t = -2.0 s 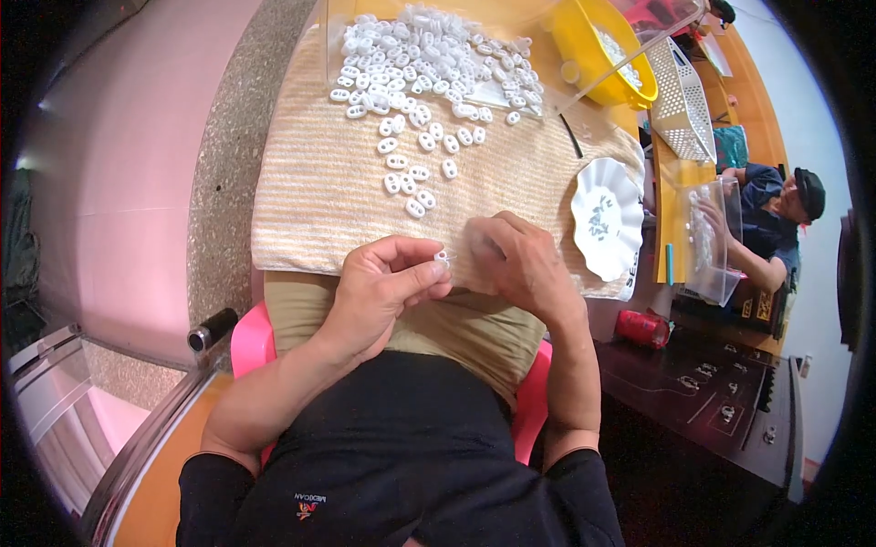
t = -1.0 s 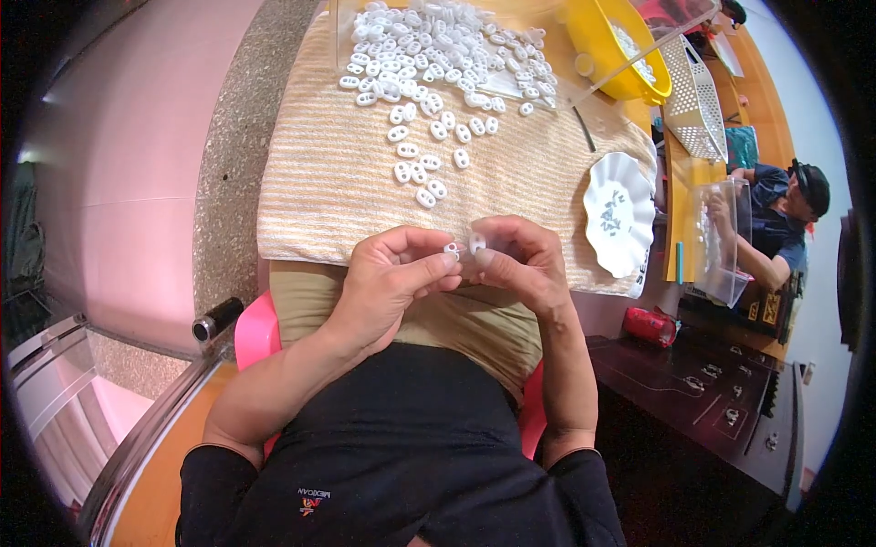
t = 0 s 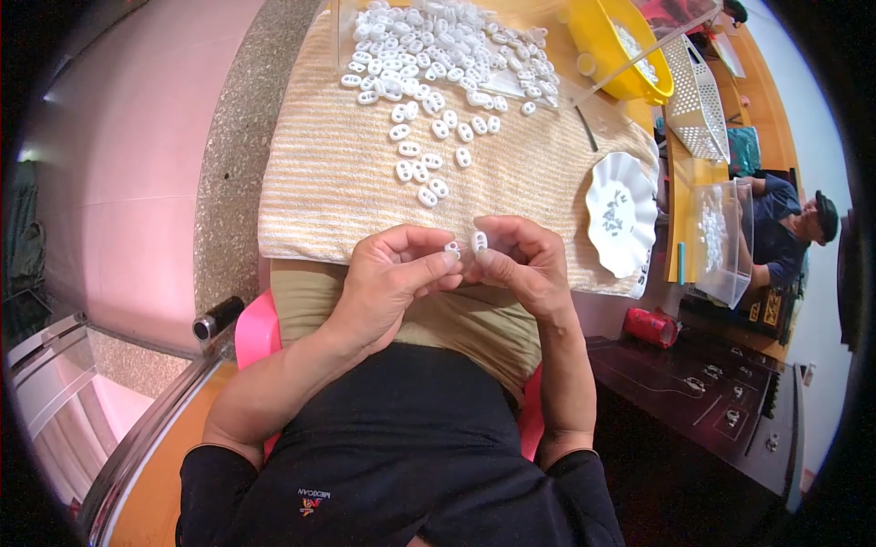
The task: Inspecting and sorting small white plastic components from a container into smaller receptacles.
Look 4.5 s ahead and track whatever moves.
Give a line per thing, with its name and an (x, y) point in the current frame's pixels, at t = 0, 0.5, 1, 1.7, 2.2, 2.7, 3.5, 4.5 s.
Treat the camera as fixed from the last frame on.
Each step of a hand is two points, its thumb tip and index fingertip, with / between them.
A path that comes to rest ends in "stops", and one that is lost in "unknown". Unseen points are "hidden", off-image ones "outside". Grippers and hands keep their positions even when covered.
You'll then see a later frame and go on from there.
small white plastic cord-lock insert: (453, 250) (454, 250) (456, 252) (461, 254) (466, 262) (470, 263) (465, 265) hidden
white oval two-hole cord-lock shell: (479, 242) (476, 247) (469, 252) (469, 253) (473, 262) (477, 263) (471, 267) hidden
right hand: (483, 255)/(474, 226) (480, 259)/(472, 233) (474, 265)/(465, 239) (472, 265)/(462, 238) (476, 274)/(466, 248) (478, 278)/(470, 251) (468, 284)/(463, 257) (670, 84)/(670, 81)

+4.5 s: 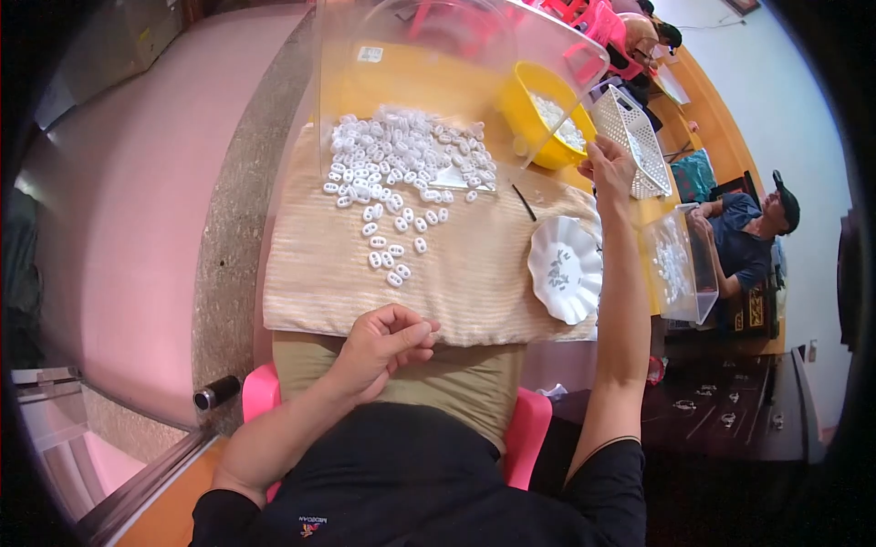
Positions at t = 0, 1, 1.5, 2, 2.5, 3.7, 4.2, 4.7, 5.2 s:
small white plastic cord-lock insert: hidden hidden hidden hidden (489, 185) (426, 316) (427, 324) (430, 332) (431, 332)
right hand: (591, 140)/(592, 136) (580, 257)/(579, 253) (568, 270)/(570, 262) (501, 218)/(502, 205) (490, 191)/(491, 189) (432, 327)/(436, 317) (454, 338)/(453, 325) (572, 280)/(574, 270) (562, 276)/(561, 268)

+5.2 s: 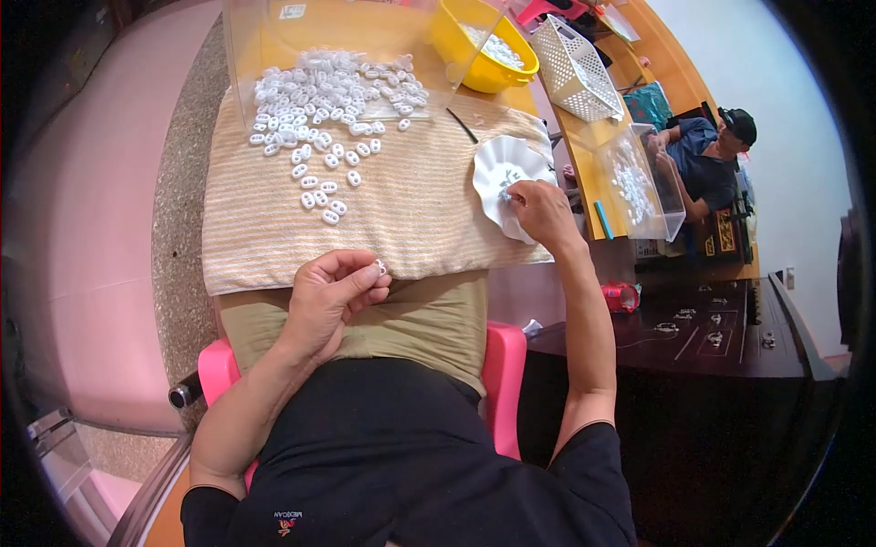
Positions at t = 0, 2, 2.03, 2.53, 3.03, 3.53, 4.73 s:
right hand: (517, 200)/(515, 193) (398, 268)/(394, 267) (398, 267)/(394, 267) (394, 269)/(389, 269) (392, 270)/(385, 277) (392, 270)/(386, 276) (399, 268)/(388, 267)

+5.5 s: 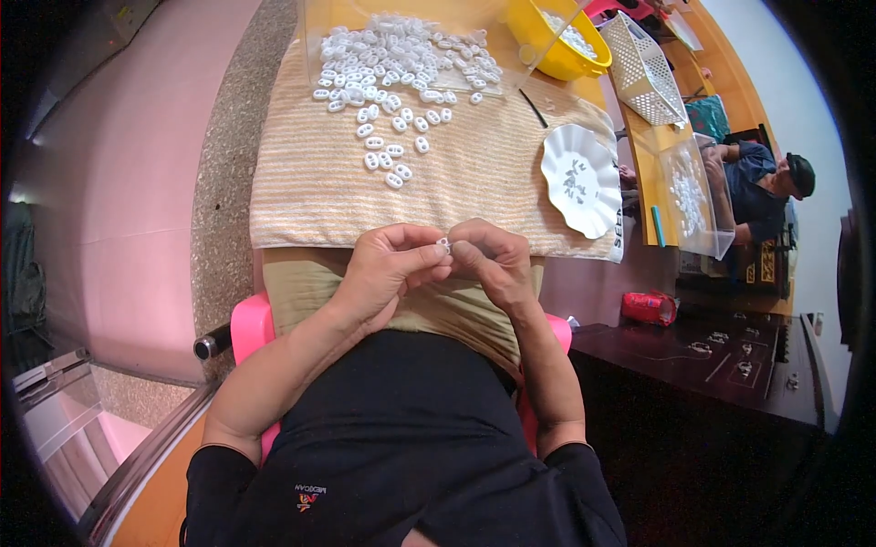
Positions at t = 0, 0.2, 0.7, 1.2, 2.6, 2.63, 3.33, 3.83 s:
white oval two-hole cord-lock shell: (475, 97) (475, 97) (475, 97) (475, 97) (474, 132) (474, 132) (471, 138) (469, 142)
left hand: (438, 247)/(442, 238) (439, 246)/(442, 237) (436, 248)/(437, 236) (435, 247)/(436, 235) (432, 245)/(433, 236) (432, 245)/(432, 236) (428, 249)/(431, 239) (423, 246)/(424, 237)
right hand: (458, 246)/(449, 241) (459, 249)/(452, 241) (537, 213)/(537, 205) (551, 188)/(552, 183) (486, 148)/(484, 136) (486, 150)/(483, 136) (488, 155)/(482, 148) (487, 170)/(479, 155)

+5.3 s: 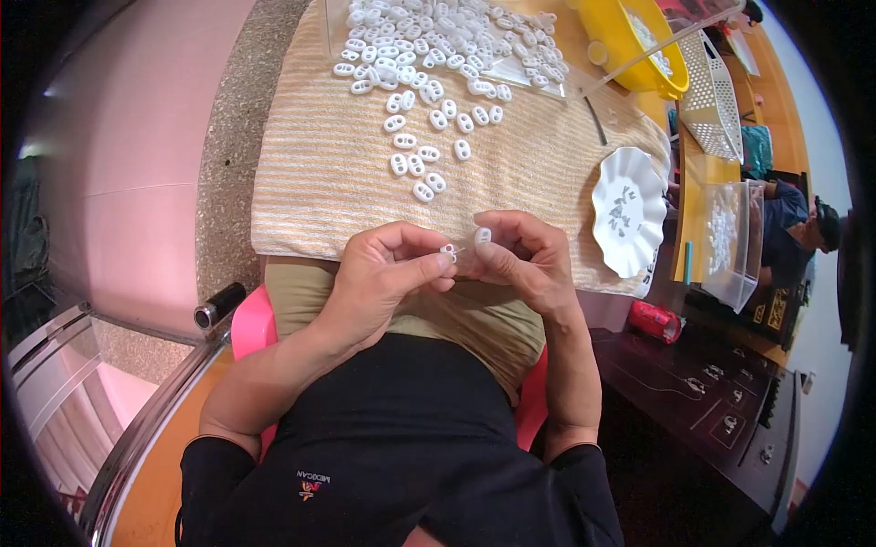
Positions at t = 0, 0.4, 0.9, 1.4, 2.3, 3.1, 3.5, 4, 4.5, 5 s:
white oval two-hole cord-lock shell: (482, 237) (475, 246) (473, 247) (473, 248) (465, 255) (465, 256) (466, 254) (465, 259) stops
right hand: (484, 247)/(475, 224) (477, 259)/(467, 230) (477, 261)/(466, 231) (477, 262)/(466, 231) (469, 268)/(458, 241) (467, 269)/(456, 247) (467, 268)/(460, 244) (467, 270)/(458, 247) (465, 274)/(460, 247) (463, 280)/(464, 253)

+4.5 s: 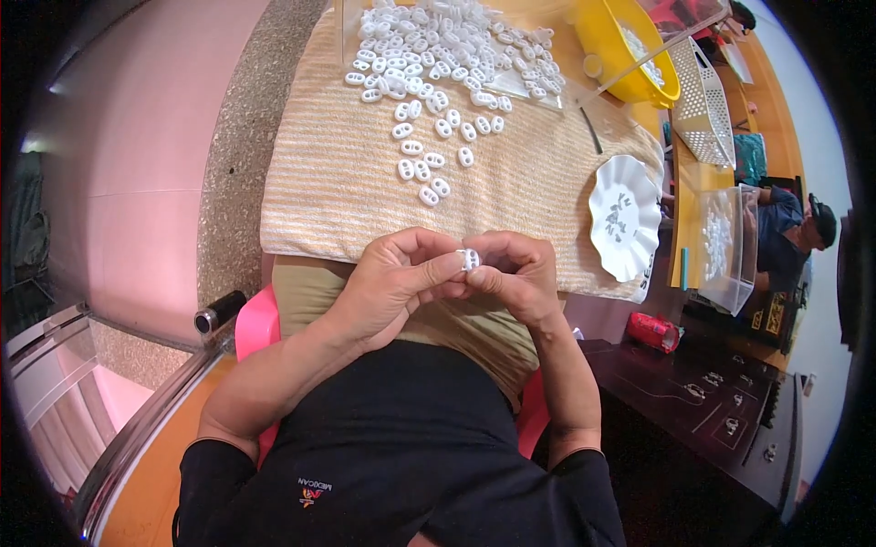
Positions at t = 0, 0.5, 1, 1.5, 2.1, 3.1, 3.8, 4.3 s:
right hand: (469, 274)/(463, 249) (467, 280)/(467, 254) (460, 290)/(468, 261) (464, 275)/(470, 250) stops

